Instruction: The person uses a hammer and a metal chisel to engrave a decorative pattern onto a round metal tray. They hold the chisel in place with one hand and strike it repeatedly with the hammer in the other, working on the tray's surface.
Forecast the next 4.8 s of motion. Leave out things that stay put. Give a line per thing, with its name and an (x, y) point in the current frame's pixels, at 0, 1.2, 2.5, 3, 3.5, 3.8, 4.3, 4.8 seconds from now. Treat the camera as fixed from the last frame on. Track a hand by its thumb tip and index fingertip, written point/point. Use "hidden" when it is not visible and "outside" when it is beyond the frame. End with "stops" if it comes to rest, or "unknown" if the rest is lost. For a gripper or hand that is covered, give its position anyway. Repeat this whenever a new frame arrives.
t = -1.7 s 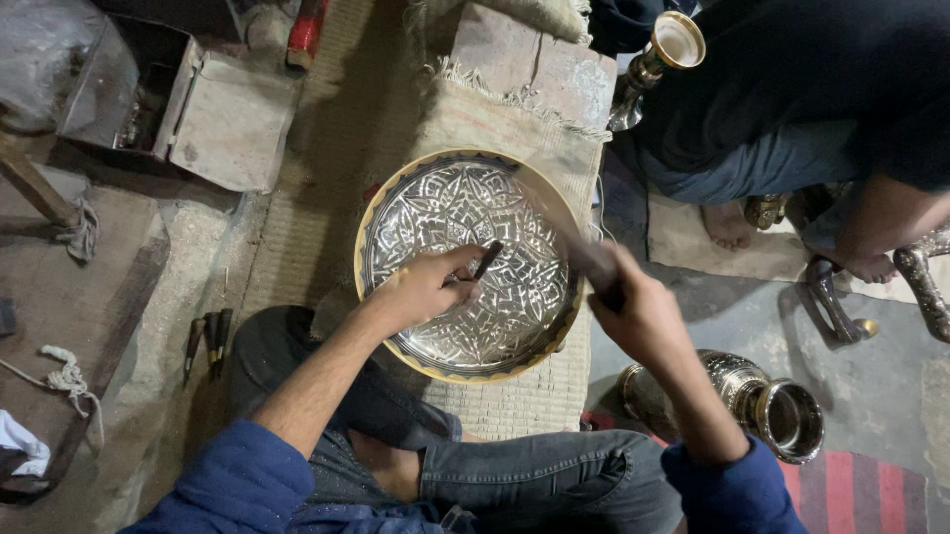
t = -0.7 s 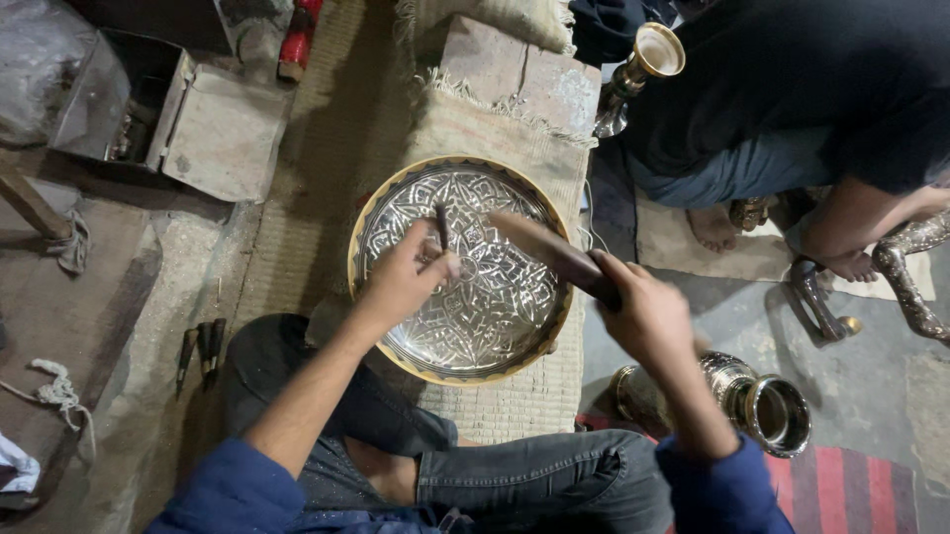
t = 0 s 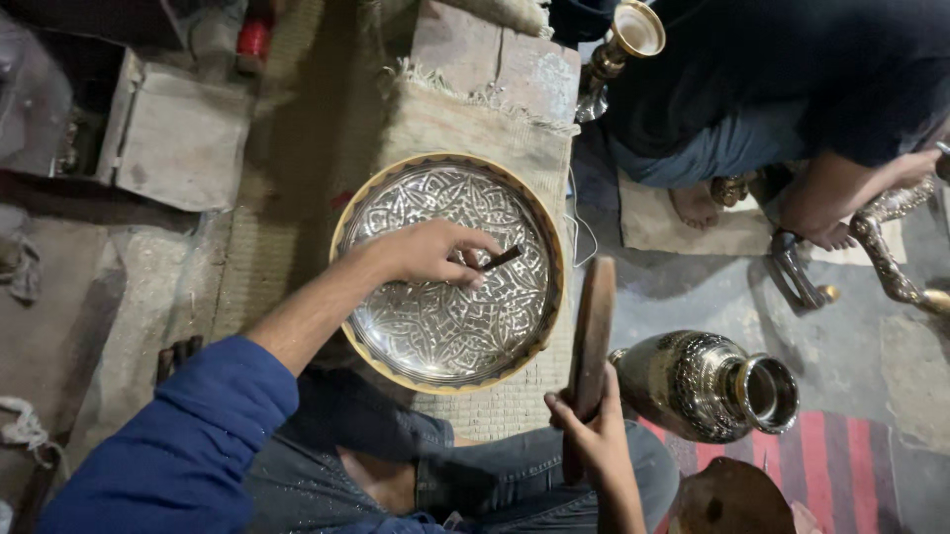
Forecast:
flat wooden stick hammer: (589, 363) (606, 324) (597, 334) (603, 299) (580, 315) (585, 311) (583, 315) (633, 287)
right hand: (550, 399)/(589, 359) (571, 351)/(616, 310) (577, 365)/(608, 329) (574, 333)/(600, 303) (572, 341)/(595, 311) (574, 349)/(597, 320) (588, 346)/(605, 307) (587, 325)/(620, 292)

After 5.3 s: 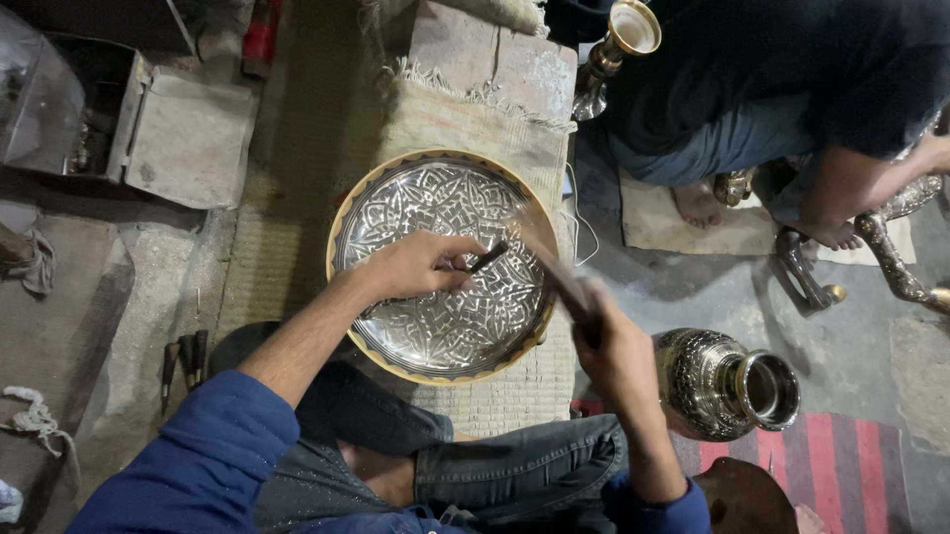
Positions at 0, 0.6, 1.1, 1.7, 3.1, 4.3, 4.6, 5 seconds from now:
small dark metal chisel: (485, 260) (487, 260) (485, 257) (461, 232) (468, 252) (470, 247) stops
flat wooden stick hammer: (574, 297) (575, 300) (625, 279) (547, 308) (559, 256) (595, 268) (581, 254) (591, 262)
left hand: (468, 286)/(490, 257) (474, 289)/(493, 259) (473, 281)/(491, 249) (464, 267)/(462, 236) (468, 279)/(476, 246) (469, 273)/(476, 245) stops
right hand: (573, 330)/(588, 281) (579, 331)/(596, 285) (587, 314)/(624, 271) (528, 352)/(547, 308) (579, 277)/(567, 227) (624, 276)/(598, 241) (593, 273)/(589, 230) (617, 282)/(607, 240)

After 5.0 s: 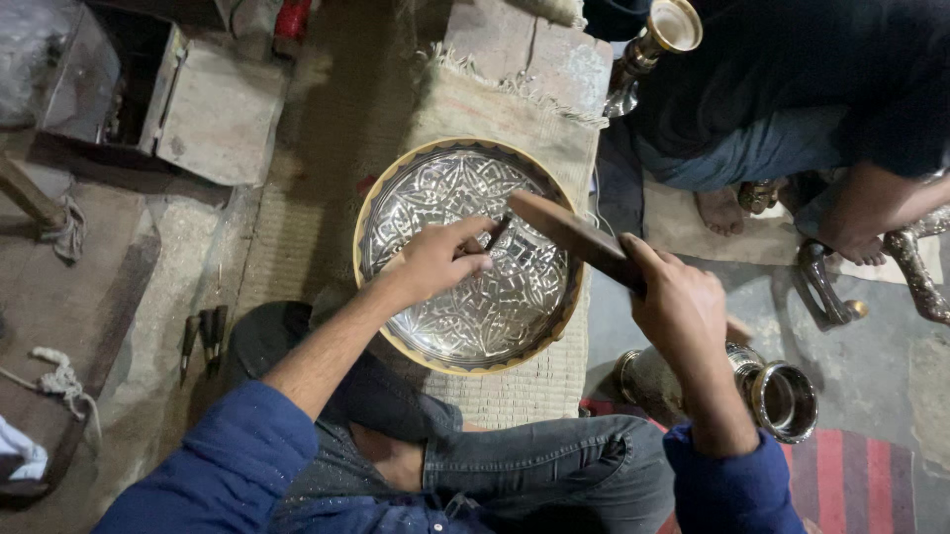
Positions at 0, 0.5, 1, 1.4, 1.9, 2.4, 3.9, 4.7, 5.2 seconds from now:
small dark metal chisel: (494, 237) (509, 269) (515, 274) (515, 275) (519, 275) (516, 273) (482, 248) stops
flat wooden stick hammer: (612, 261) (599, 344) (592, 325) (601, 336) (595, 342) (644, 345) (582, 252) (591, 270) (633, 243)
left hand: (490, 263)/(499, 230) (488, 291)/(519, 261) (495, 295)/(524, 266) (494, 297)/(523, 268) (496, 296)/(523, 272) (495, 293)/(524, 265) (481, 276)/(486, 247) (483, 275)/(496, 248) (481, 273)/(487, 239)
right hand: (637, 283)/(630, 239) (600, 378)/(624, 344) (580, 361)/(614, 319) (576, 366)/(613, 327) (587, 373)/(617, 333) (603, 361)/(636, 341) (591, 291)/(604, 238) (598, 298)/(608, 245) (606, 279)/(630, 234)

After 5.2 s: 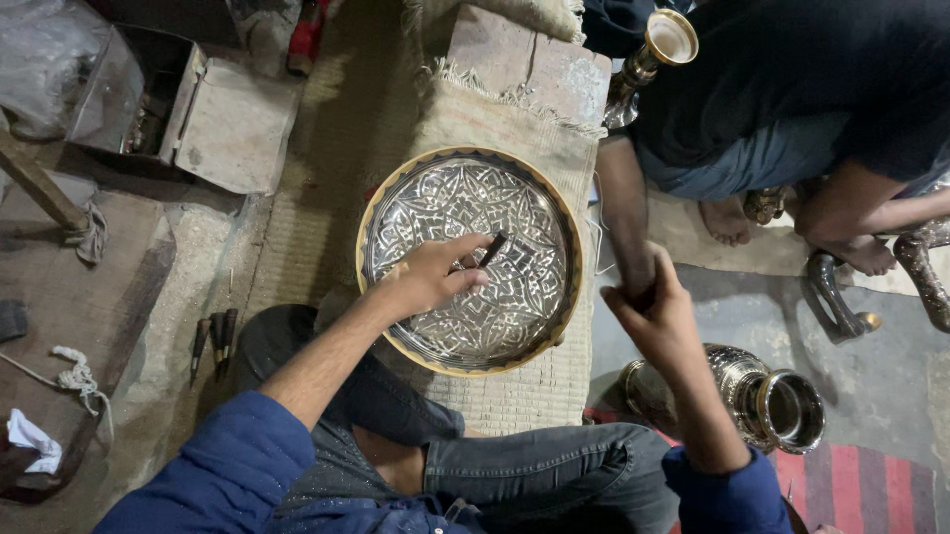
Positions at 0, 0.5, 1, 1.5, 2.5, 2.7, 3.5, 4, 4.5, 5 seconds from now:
small dark metal chisel: (488, 254) (481, 262) (480, 256) (480, 257) (486, 260) (485, 257) (470, 245) stops
flat wooden stick hammer: (632, 249) (599, 298) (597, 269) (589, 254) (594, 268) (628, 264) (608, 267) (597, 171) (591, 224) (587, 214)
left hand: (484, 279)/(490, 247) (478, 291)/(483, 263) (478, 287)/(487, 254) (476, 285)/(485, 250) (483, 287)/(494, 255) (482, 287)/(488, 249) (482, 272)/(468, 243) (473, 269)/(463, 252) stops
right hand: (606, 285)/(630, 241) (601, 323)/(610, 277) (598, 290)/(599, 243) (580, 293)/(592, 239) (609, 282)/(599, 245) (648, 277)/(630, 238) (630, 277)/(610, 239) (578, 230)/(593, 175) (617, 221)/(577, 195) (595, 235)/(586, 186)

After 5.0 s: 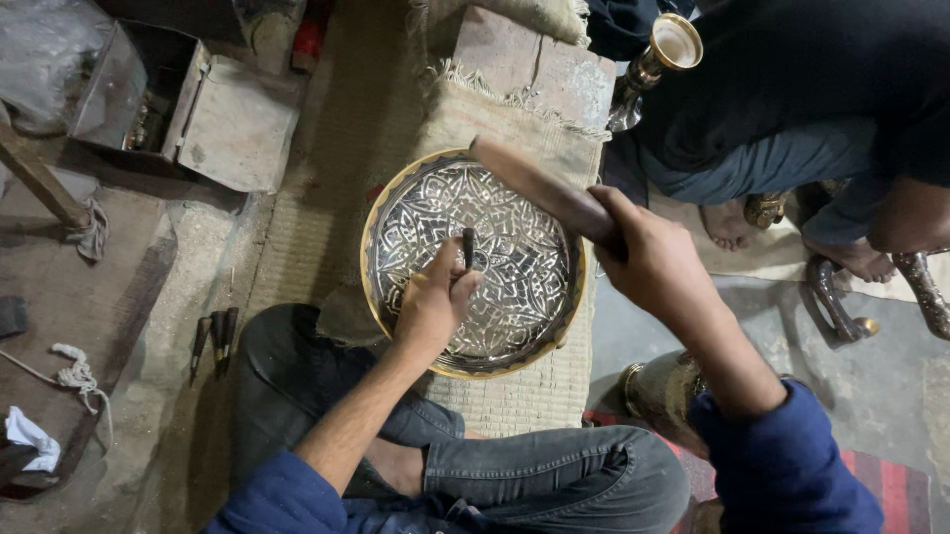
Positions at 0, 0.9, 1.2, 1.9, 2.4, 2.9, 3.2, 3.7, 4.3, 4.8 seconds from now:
small dark metal chisel: (469, 251) (467, 248) (479, 221) (524, 256) (526, 258) (527, 259) (529, 259) (528, 255) (504, 219) (516, 264)
flat wooden stick hammer: (591, 218) (600, 232) (623, 278) (632, 309) (631, 292) (613, 307) (616, 310) (638, 307) (599, 293) (598, 349)
left hand: (475, 270)/(470, 253) (472, 269)/(465, 245) (494, 247)/(481, 213) (508, 283)/(530, 251) (506, 283)/(532, 253) (511, 284)/(536, 255) (509, 284)/(535, 257) (512, 280)/(534, 252) (499, 252)/(506, 214) (498, 290)/(520, 260)
right hand: (598, 239)/(590, 190) (607, 240)/(590, 197) (600, 320)/(633, 262) (598, 334)/(626, 301) (596, 323)/(622, 301) (601, 334)/(627, 302) (604, 341)/(632, 307) (622, 336)/(651, 304) (573, 332)/(593, 284) (553, 382)/(590, 343)

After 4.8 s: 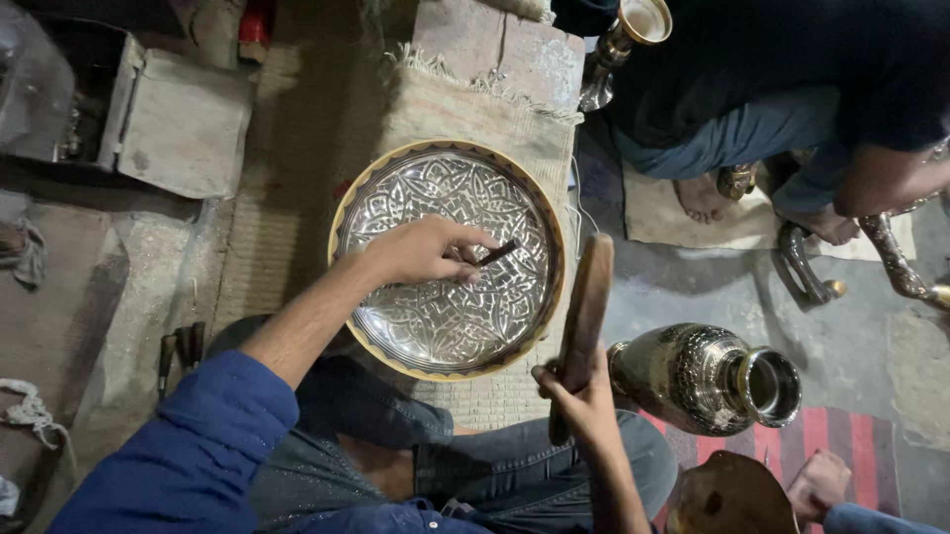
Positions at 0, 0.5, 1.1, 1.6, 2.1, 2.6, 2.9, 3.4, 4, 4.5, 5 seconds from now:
flat wooden stick hammer: (582, 335) (591, 292) (590, 297) (581, 305) (611, 296) (623, 282) (584, 300) (578, 288) (577, 287) (577, 296) (582, 286)
right hand: (539, 371)/(573, 329) (570, 323)/(594, 289) (565, 321)/(587, 281) (579, 331)/(598, 302) (593, 331)/(616, 297) (584, 319)/(612, 283) (580, 335)/(602, 305) (577, 318)/(589, 291) (572, 315)/(591, 283) (578, 322)/(591, 292) (584, 312)/(596, 284)

